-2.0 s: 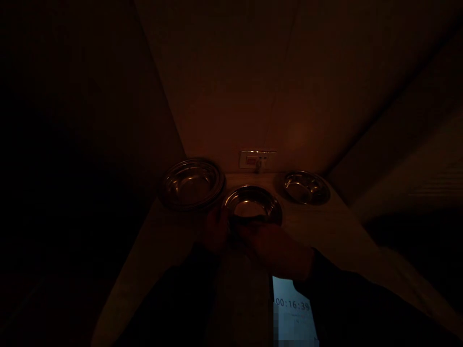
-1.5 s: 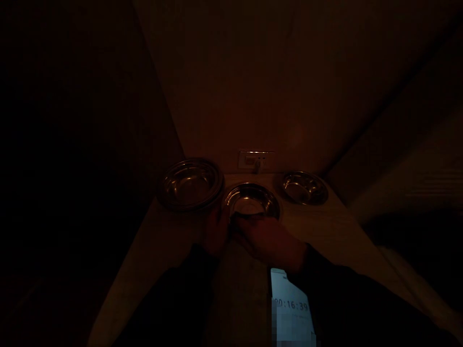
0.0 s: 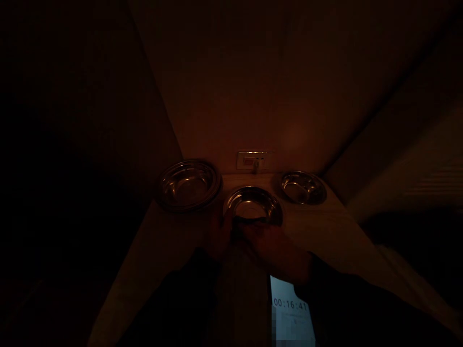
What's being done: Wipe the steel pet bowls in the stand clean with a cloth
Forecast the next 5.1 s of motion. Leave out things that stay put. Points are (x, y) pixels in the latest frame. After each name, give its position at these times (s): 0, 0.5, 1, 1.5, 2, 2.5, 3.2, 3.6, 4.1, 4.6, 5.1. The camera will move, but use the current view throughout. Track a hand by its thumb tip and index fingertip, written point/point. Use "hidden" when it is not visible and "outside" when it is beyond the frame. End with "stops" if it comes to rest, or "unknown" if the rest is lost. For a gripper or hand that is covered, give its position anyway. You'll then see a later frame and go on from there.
medium steel bowl: (252, 209) (257, 214) (255, 218) (254, 216) (258, 215) (255, 221) (257, 229) stops
dark cloth: (245, 226) (251, 232) (256, 233) (247, 233) (247, 231) (255, 235) (252, 230) (243, 232) (241, 237) (251, 229) (243, 229)
right hand: (239, 243)/(237, 232) (250, 248)/(244, 236) (256, 255)/(246, 245) (246, 252)/(239, 240) (244, 249)/(239, 236) (262, 260)/(246, 246) (252, 232)/(248, 226) (243, 232)/(235, 227) (237, 238)/(229, 235) (260, 215)/(247, 213) (243, 218)/(237, 209)

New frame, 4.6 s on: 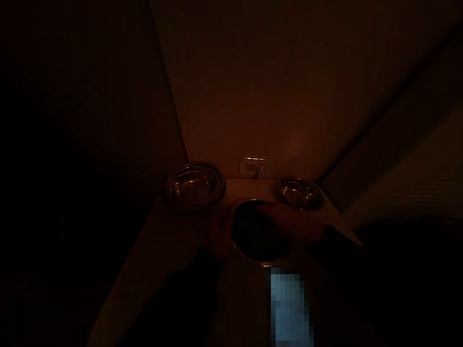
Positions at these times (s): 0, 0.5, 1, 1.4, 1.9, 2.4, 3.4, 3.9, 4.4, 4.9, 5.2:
dark cloth: (257, 231) (250, 232) (257, 230) (249, 227) (236, 207) (240, 228) (265, 245) (252, 241) (243, 233) (278, 215) (251, 258)
left hand: (233, 211)/(241, 207) (232, 210)/(240, 209) (230, 209)/(237, 209) (225, 207)/(235, 211) (227, 207)/(236, 210) (223, 208)/(230, 207) (233, 209)/(240, 205) (234, 209)/(240, 205) (230, 210)/(235, 207) (233, 212)/(237, 204) (232, 215)/(236, 208)
right hand: (267, 218)/(253, 216) (249, 221)/(243, 211) (261, 231)/(249, 223) (247, 224)/(238, 209) (233, 205)/(227, 197) (236, 231)/(229, 220) (271, 243)/(266, 237) (254, 239)/(251, 233) (243, 234)/(237, 228) (287, 217)/(272, 208) (255, 259)/(248, 245)

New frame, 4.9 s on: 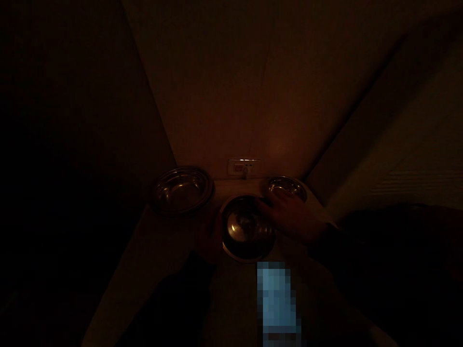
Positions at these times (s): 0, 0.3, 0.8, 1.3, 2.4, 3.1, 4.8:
medium steel bowl: (248, 227) (247, 223) (229, 202) (201, 204) (263, 199) (250, 210) (255, 221)
dark cloth: (263, 212) (240, 254) (241, 268) (202, 275) (217, 271) stops
left hand: (219, 213)/(223, 205) (218, 215)/(223, 209) (181, 210)/(183, 194) (95, 231)/(114, 205) (235, 203)/(229, 186) (234, 203)/(236, 200) (282, 176)/(277, 181)
right hand: (268, 213)/(255, 207) (240, 254)/(234, 242) (243, 278)/(233, 255) (192, 297)/(187, 264) (337, 195)/(312, 187) (285, 201)/(280, 197) unknown

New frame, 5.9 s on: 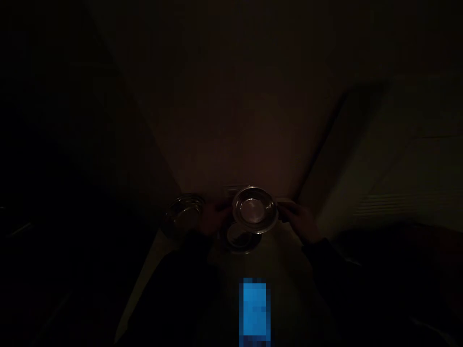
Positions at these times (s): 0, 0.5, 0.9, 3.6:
small steel bowl: (255, 209) (240, 228) stops
left hand: (234, 207)/(234, 203) (220, 224)/(223, 225) (219, 229)/(220, 233) (221, 231)/(220, 233)
right hand: (276, 204)/(273, 205) (256, 219)/(256, 215) (252, 224)/(253, 219) unknown

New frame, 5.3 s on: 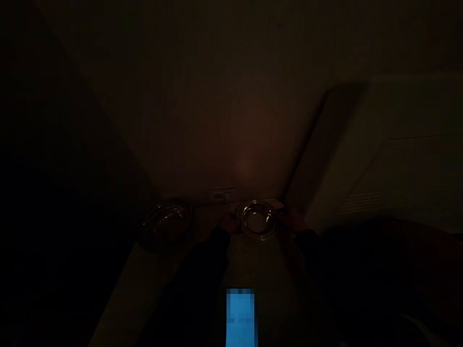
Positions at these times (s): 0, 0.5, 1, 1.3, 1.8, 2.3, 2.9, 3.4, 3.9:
medium steel bowl: (257, 226) (260, 220) (260, 217) stops
small steel bowl: (257, 218) (260, 212) stops
dark cloth: (190, 302) (190, 302) (190, 302) (190, 302) (190, 302) (190, 302) (190, 302) (183, 308) (172, 318)
left hand: (244, 220)/(241, 224) (248, 217)/(246, 218) (249, 213)/(246, 215) (251, 213)/(247, 213) (248, 212)/(244, 215) (230, 219)/(229, 220) (177, 273)/(175, 264) (163, 297)/(157, 294) (151, 312)/(154, 298)
right hand: (272, 212)/(272, 209) (274, 207)/(275, 204) (274, 204)/(275, 201) (274, 204)/(276, 201) (277, 205)/(279, 202) (274, 212)/(275, 206) (237, 248)/(237, 240) (202, 288)/(197, 270) (169, 334)/(159, 315)

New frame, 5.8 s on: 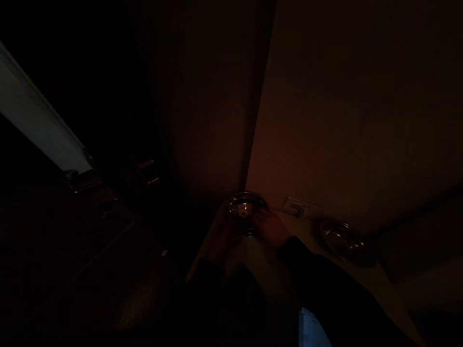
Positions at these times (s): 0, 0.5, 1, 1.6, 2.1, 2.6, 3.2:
wide steel bowl: (246, 211) (251, 214) (270, 221) (302, 255) (313, 264) stops
dark cloth: (243, 294) (243, 294) (243, 294) (243, 294) (243, 294) (241, 296) (260, 278)
right hand: (249, 226)/(246, 219) (259, 244)/(249, 240) (303, 223)/(295, 211) (335, 260)/(324, 250) (340, 271)/(330, 263) (354, 277)/(348, 261) (292, 283)/(276, 266)

